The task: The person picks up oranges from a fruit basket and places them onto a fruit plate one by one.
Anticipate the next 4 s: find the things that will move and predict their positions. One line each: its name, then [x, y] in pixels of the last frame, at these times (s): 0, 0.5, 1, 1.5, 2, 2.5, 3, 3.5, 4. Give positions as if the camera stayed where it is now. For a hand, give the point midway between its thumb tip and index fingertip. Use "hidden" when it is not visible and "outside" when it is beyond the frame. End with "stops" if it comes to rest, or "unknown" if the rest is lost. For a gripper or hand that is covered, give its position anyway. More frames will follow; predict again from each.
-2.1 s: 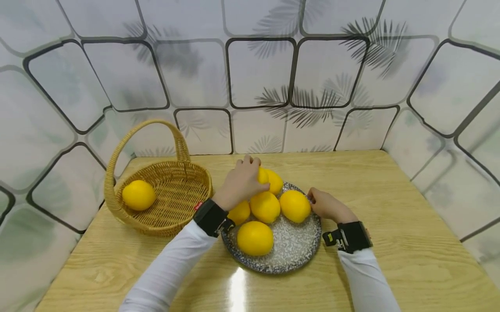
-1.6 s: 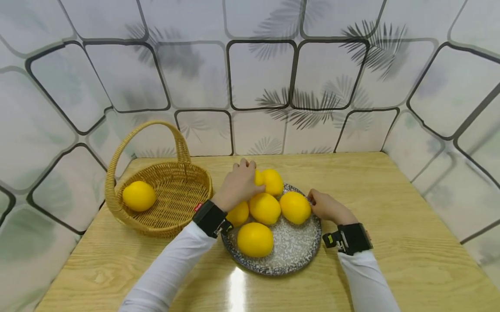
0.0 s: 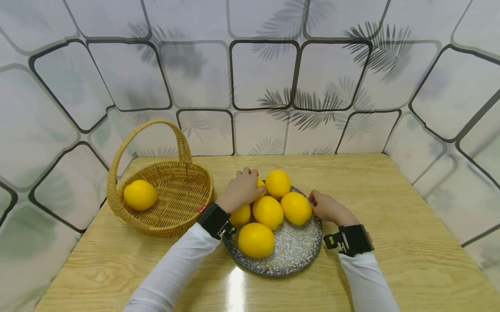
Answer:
left hand: [261, 180] [259, 180] [257, 179] [252, 176] [246, 175] [231, 169] [214, 167] [204, 165] [191, 172]

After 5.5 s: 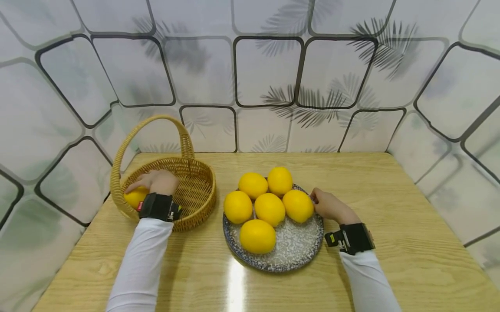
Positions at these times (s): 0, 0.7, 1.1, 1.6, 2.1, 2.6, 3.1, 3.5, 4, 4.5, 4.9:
orange: [139, 196] [154, 198] [162, 200] [166, 204] [172, 195] [179, 188] [181, 173] [180, 164] [181, 163] stops
left hand: [163, 177] [162, 186] [178, 200] [179, 203] [187, 190] [191, 180] [191, 166] [187, 160] [188, 160] [190, 161] [193, 159]

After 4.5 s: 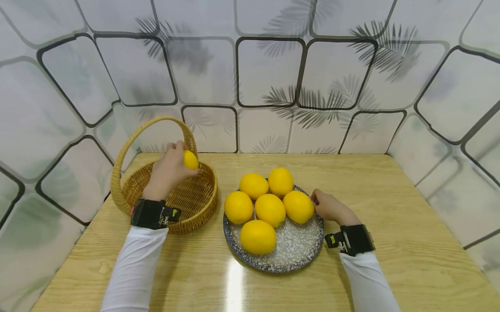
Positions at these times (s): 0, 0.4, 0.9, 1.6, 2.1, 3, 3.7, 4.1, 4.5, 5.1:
orange: [185, 162] [186, 160] [189, 159] [202, 157] [218, 165] [256, 187] [290, 212] [297, 222] [298, 230] [297, 233]
left hand: [191, 159] [194, 158] [194, 158] [206, 157] [223, 164] [264, 188] [298, 213] [304, 222] [307, 231] [308, 235]

